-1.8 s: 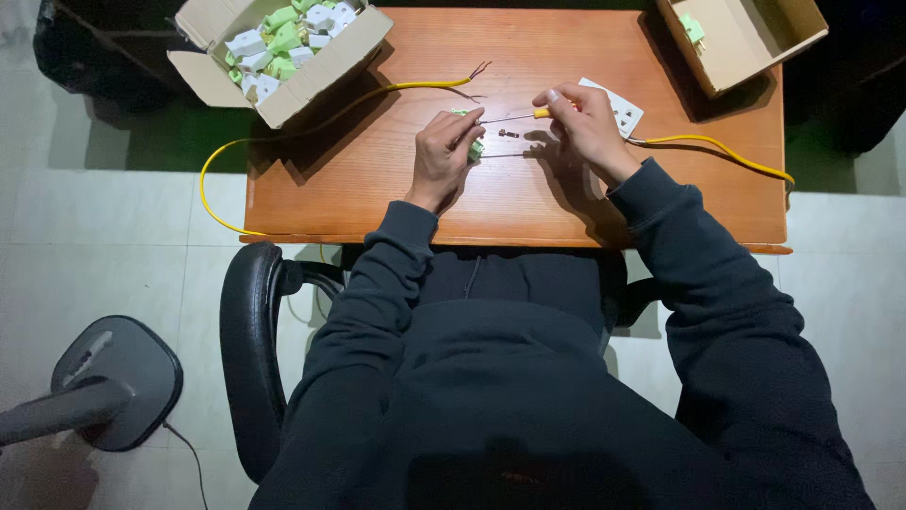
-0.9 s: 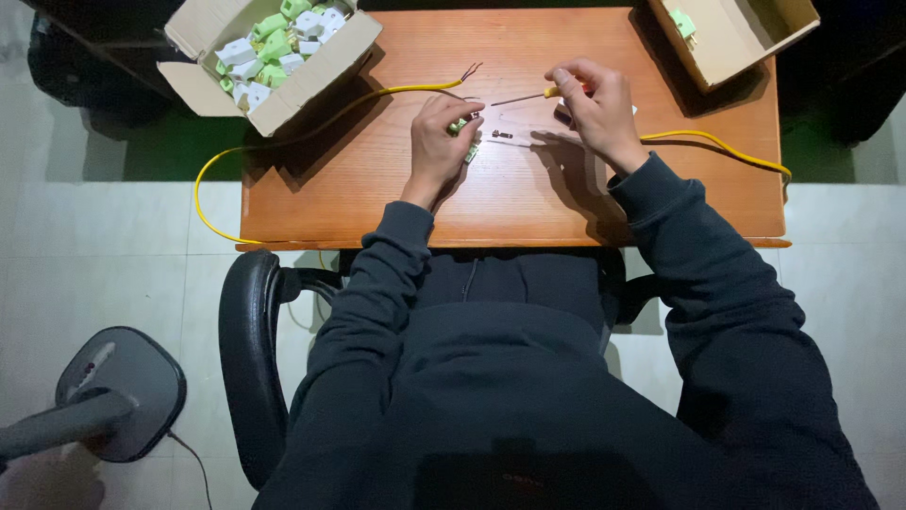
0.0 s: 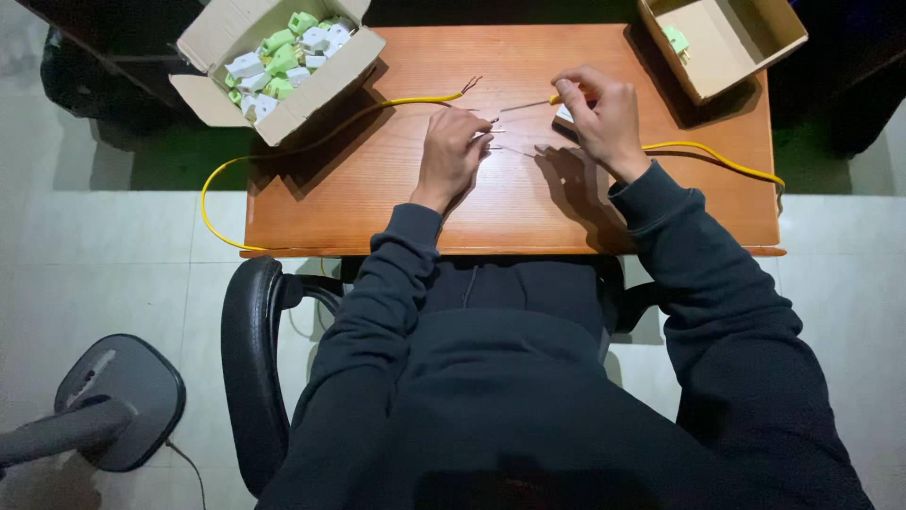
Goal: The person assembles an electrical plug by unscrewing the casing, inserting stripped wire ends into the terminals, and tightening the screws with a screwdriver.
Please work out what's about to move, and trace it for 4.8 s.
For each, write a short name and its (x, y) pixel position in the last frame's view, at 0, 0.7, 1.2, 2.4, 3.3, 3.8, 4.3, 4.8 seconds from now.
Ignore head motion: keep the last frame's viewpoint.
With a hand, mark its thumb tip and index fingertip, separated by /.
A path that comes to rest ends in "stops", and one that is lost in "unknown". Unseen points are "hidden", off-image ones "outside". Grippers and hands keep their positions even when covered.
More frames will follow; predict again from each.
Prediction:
yellow-handled screwdriver: (553, 99) (531, 123) (532, 116) (532, 124) (536, 122) stops
metal plug pin with screw: (493, 146) (483, 135) (482, 127) (485, 140) (483, 141) (486, 144) stops
left hand: (491, 136)/(488, 129) (486, 136)/(487, 127) (483, 133)/(481, 122) (486, 144)/(486, 137) (487, 142)/(477, 130) (488, 142)/(476, 143) (482, 144)/(479, 144) (473, 148)/(482, 152)
right hand: (559, 79)/(554, 86) (533, 106)/(529, 119) (537, 99)/(531, 112) (537, 109)/(524, 107) (537, 105)/(529, 102) (544, 117)/(531, 95) stops

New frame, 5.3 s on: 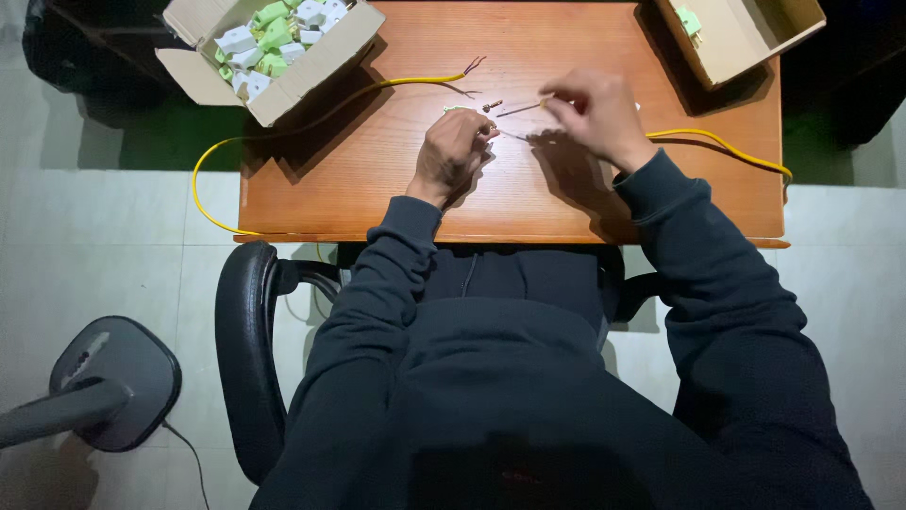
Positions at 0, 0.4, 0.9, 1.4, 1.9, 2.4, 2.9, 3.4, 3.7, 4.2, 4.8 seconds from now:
yellow-handled screwdriver: (545, 102) (517, 132) (527, 130) stops
yellow cable with stripped ends: (351, 98) (351, 98) (351, 98) (351, 98) (353, 122) (340, 144) stops
metal plug pin with screw: (493, 130) (498, 129) (499, 125) (518, 109) (523, 101) (504, 128) stops
left hand: (489, 128)/(486, 133) (501, 134)/(505, 121) (490, 127)/(498, 124) (460, 83)/(449, 56) (480, 89)/(482, 86) (496, 134)/(495, 122) (498, 138)/(498, 125) stops
right hand: (544, 102)/(540, 93) (521, 147)/(526, 132) (508, 139)/(505, 127) (521, 110)/(523, 116) (531, 100)/(533, 110) (515, 123)/(512, 128) (518, 126)/(513, 131) (510, 127)/(506, 126) (507, 129)/(502, 134) (511, 127)/(507, 128) (507, 129)/(506, 123)

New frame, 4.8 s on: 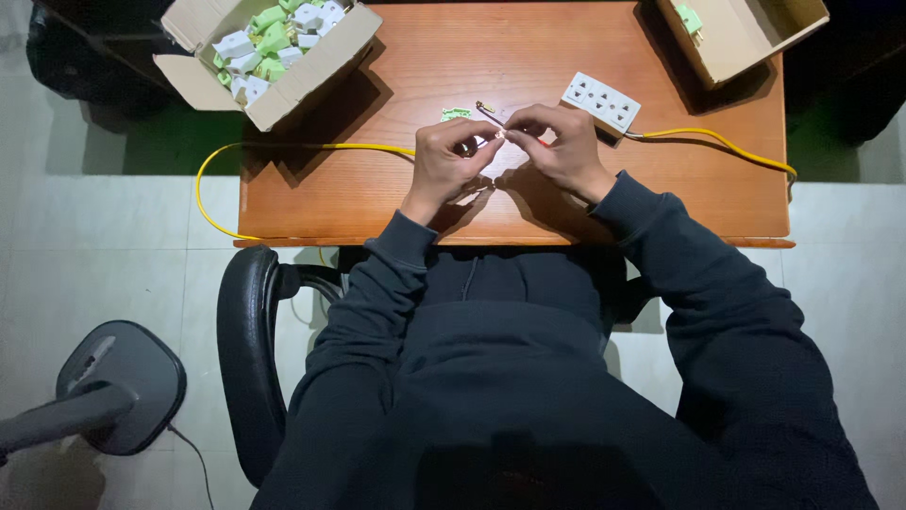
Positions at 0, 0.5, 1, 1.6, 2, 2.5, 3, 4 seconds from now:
left hand: (500, 138)/(501, 132) (487, 133)/(482, 141) stops
right hand: (505, 132)/(505, 126) (527, 144)/(534, 134) (528, 105)/(534, 107) (529, 107)/(524, 117) (513, 131)/(518, 108) (503, 136)/(515, 97) (505, 136)/(523, 104) (511, 130)/(523, 109)

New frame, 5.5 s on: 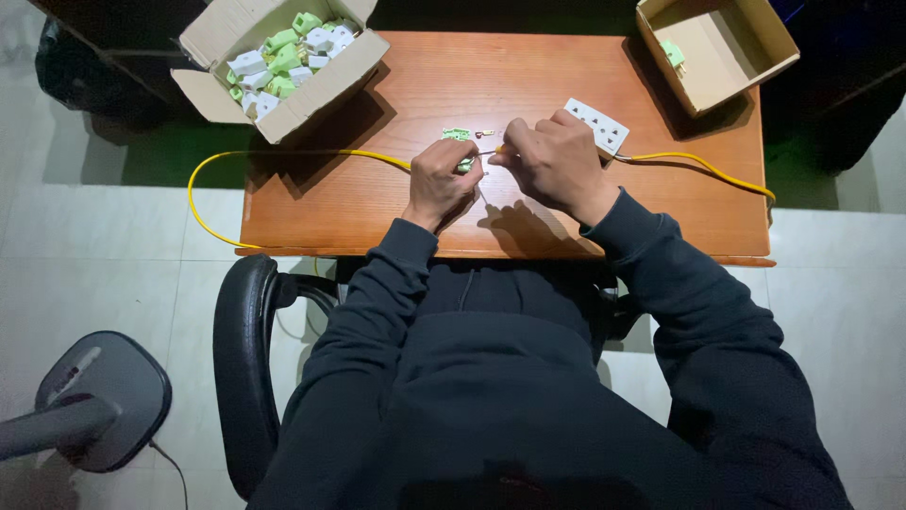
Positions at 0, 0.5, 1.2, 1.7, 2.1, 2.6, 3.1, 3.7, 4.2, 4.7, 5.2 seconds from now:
yellow-handled screwdriver: (505, 150) (498, 153) (496, 155) (496, 155) (509, 138) (505, 143) (500, 150) (504, 152) (500, 159) (500, 160) (536, 123)
metal plug pin with screw: (478, 154) (477, 155) (476, 152) (479, 154) (476, 147) (477, 146) (476, 149) (487, 153) (474, 148) (464, 144) (469, 139)
left hand: (480, 154)/(474, 158) (475, 154)/(473, 157) (470, 154)/(469, 158) (479, 153)/(477, 154) (480, 151)/(479, 139) (473, 152)/(475, 147) (474, 151)/(477, 146) (480, 156)/(483, 157) (470, 151)/(471, 144) (463, 147)/(463, 141) (474, 147)/(469, 135)
right hand: (496, 150)/(514, 145) (491, 150)/(508, 150) (493, 152)/(510, 160) (496, 147)/(505, 152) (513, 135)/(512, 132) (512, 141)/(512, 138) (490, 154)/(521, 151) (496, 155)/(535, 154) (490, 164)/(518, 161) (491, 163)/(522, 168) (521, 119)/(557, 136)

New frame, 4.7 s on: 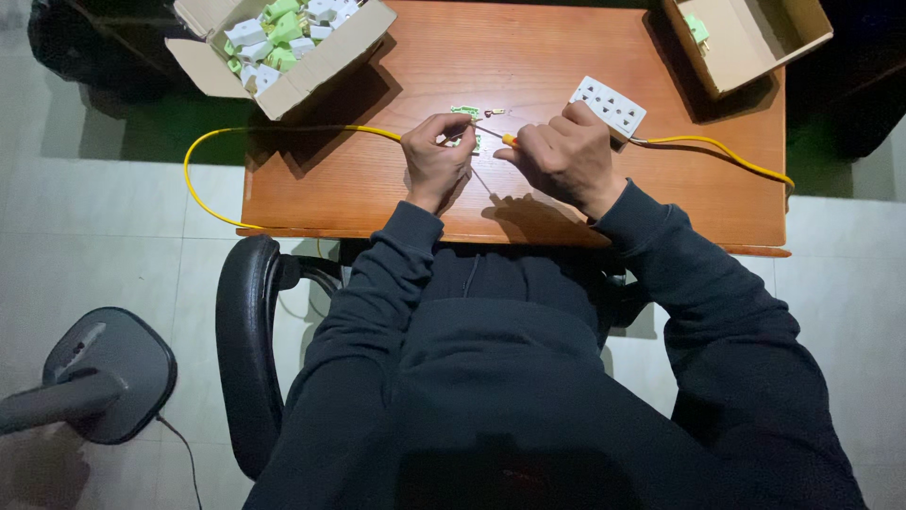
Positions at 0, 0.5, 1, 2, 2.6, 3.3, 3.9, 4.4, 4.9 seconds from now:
yellow-handled screwdriver: (511, 140) (550, 101) (516, 106) (492, 109) (492, 112) (491, 116) (491, 116) (491, 116) (522, 122)
metal plug pin with screw: (494, 112) (494, 112) (494, 112) (494, 112) (487, 123) (490, 123) (486, 125) stops
left hand: (472, 126)/(472, 119) (484, 126)/(479, 114) (472, 126)/(467, 95) (466, 131)/(473, 120) (462, 121)/(468, 115) (481, 127)/(478, 125) (486, 131)/(482, 119) (485, 132)/(483, 128) (478, 130)/(479, 135)
right hand: (502, 144)/(533, 149) (534, 97)/(572, 116) (527, 118)/(533, 121) (490, 120)/(497, 116) (499, 118)/(503, 121) (494, 124)/(503, 122) (488, 120)/(489, 122) (492, 126)/(490, 119) (530, 118)/(547, 123)

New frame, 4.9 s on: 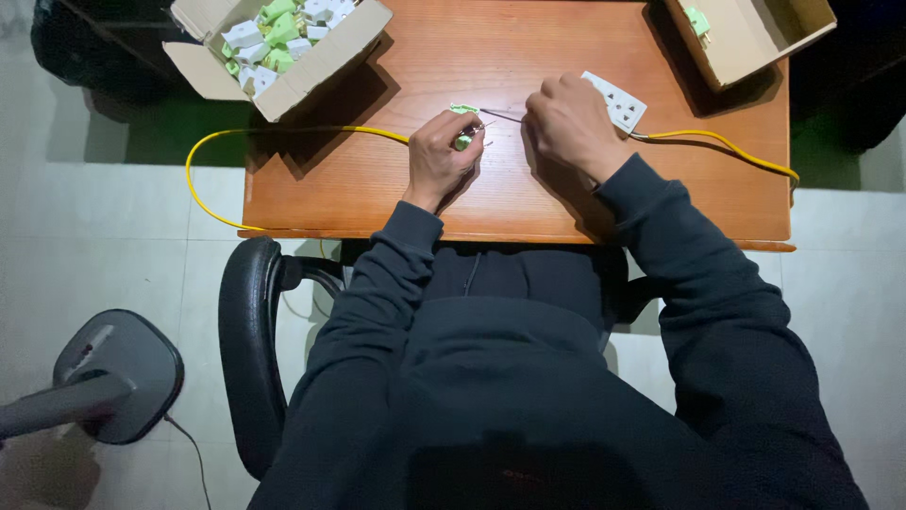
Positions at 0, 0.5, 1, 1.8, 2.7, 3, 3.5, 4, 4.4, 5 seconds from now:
yellow-handled screwdriver: (521, 119) (514, 109) (509, 113) (513, 115) (509, 98) (498, 106) (502, 96) (496, 102) stops
metal plug pin with screw: (483, 126) (480, 129) (479, 128) (484, 129) (500, 117) (497, 122) (498, 117) (495, 119) stops
left hand: (476, 128)/(477, 133) (475, 127)/(476, 133) (476, 128)/(477, 132) (482, 129)/(479, 134) (494, 120)/(492, 121) (493, 122)/(490, 117) (493, 121)/(489, 121) (494, 119)/(488, 119) (497, 115)/(485, 121) (495, 118)/(491, 124)
right hand: (529, 115)/(546, 119) (531, 94)/(520, 105) (528, 98)/(513, 108) (490, 123)/(529, 104) (527, 91)/(523, 82) (509, 79)/(505, 80) (501, 85)/(514, 64) (501, 82)/(504, 74) (491, 86)/(504, 74) (493, 82)/(498, 79)

